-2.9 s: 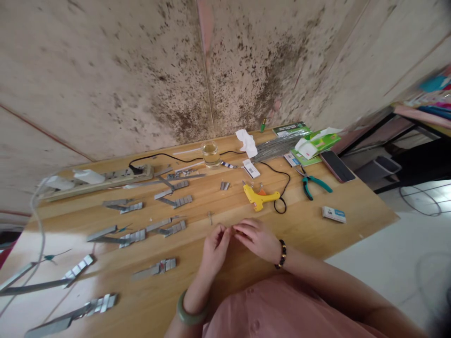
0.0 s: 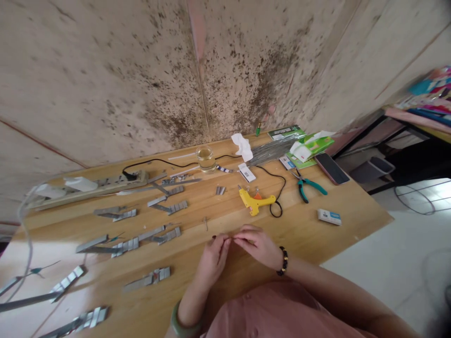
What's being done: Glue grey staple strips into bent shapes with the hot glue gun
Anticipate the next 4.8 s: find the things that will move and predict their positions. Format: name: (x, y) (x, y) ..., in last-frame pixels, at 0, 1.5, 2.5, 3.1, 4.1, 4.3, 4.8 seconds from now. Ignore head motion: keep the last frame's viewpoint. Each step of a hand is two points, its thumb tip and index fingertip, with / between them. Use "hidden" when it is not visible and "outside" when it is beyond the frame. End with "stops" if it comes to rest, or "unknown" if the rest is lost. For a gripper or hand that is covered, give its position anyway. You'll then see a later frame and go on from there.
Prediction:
long bent grey staple strip: (140, 283) (140, 283) (140, 283) (140, 283) (172, 275) (171, 266) (143, 282)
left hand: (229, 242)/(233, 244) (231, 240)/(231, 248) (240, 246)/(241, 255) (241, 248)/(245, 248) (160, 284)/(164, 270) (155, 282)/(159, 271) unknown
right hand: (236, 240)/(230, 241) (237, 243)/(234, 243) (272, 207)/(265, 201) (271, 217)/(264, 204) (261, 237)/(251, 231) (262, 238)/(251, 232) (254, 244)/(243, 240)

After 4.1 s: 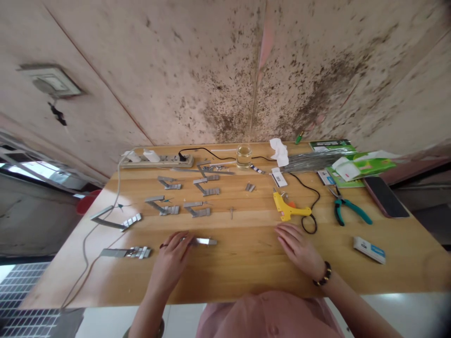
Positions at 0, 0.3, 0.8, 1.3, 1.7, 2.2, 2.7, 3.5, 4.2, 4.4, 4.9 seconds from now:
long bent grey staple strip: (200, 241) (200, 234) (180, 237) (158, 241) (155, 246) (166, 241) (211, 229) (223, 235) stops
short layered grey staple piece: (193, 241) (193, 241) (193, 241) (193, 241) (188, 243) (214, 238) (228, 238) (235, 236) (240, 234) (242, 233) (237, 235)
right hand: (282, 239)/(273, 230) (283, 241)/(273, 232) (274, 243)/(264, 236) (220, 253)/(215, 248) (189, 254)/(192, 238) (214, 246)/(214, 236) (232, 246)/(231, 236) (234, 243)/(232, 235) (236, 242)/(233, 227) (237, 240)/(231, 219) (234, 233)/(229, 231)

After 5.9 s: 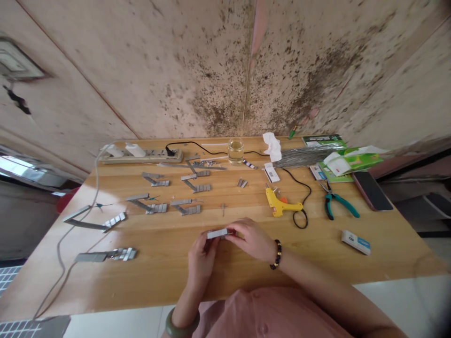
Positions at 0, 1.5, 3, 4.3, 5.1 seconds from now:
yellow hot glue gun: (279, 205) (279, 205) (279, 205) (272, 209) (240, 247)
long bent grey staple strip: (216, 234) (216, 233) (211, 232) (198, 229) (195, 231)
left hand: (217, 238)/(216, 233) (217, 238)/(217, 233) (215, 238)/(213, 235) (210, 236)/(207, 230) (211, 236)/(209, 231)
right hand: (225, 239)/(224, 233) (226, 238)/(226, 237) (228, 239)/(226, 231) (283, 216)/(276, 206) (251, 251)/(243, 244)

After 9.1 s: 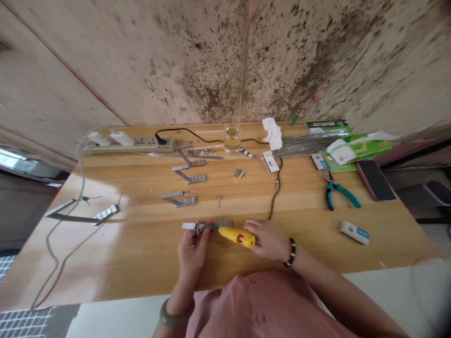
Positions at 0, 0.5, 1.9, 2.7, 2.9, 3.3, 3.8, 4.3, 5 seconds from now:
yellow hot glue gun: (237, 237) (237, 240) (237, 235) (238, 233) (236, 234) (237, 235) (237, 238) (262, 211) (272, 215)
long bent grey staple strip: (191, 226) (191, 227) (191, 227) (192, 227) (191, 227) (192, 227) (192, 227) (199, 229) (202, 226)
right hand: (248, 242)/(243, 237) (247, 244)/(243, 239) (247, 240)/(243, 234) (247, 239)/(243, 233) (247, 240)/(243, 234) (247, 241)/(243, 235) (247, 243)/(243, 238) (272, 221)/(264, 205) (237, 232)/(230, 221)

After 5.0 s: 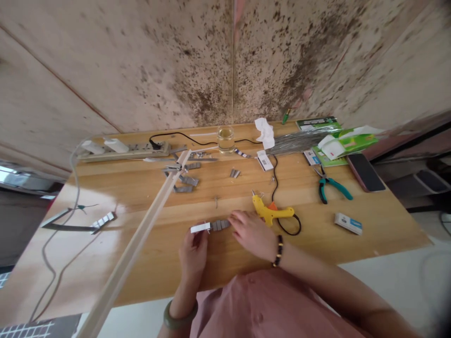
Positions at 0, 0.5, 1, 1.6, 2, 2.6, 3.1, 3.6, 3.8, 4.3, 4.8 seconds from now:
right hand: (235, 230)/(228, 220) (222, 226)/(220, 225) (221, 226)/(220, 225) (221, 226)/(221, 226) (221, 226)/(221, 226) (221, 226)/(220, 225) (220, 227)/(220, 225) (220, 229)/(220, 225) (220, 232)/(219, 224) (219, 229)/(219, 224) (224, 231)/(220, 221)

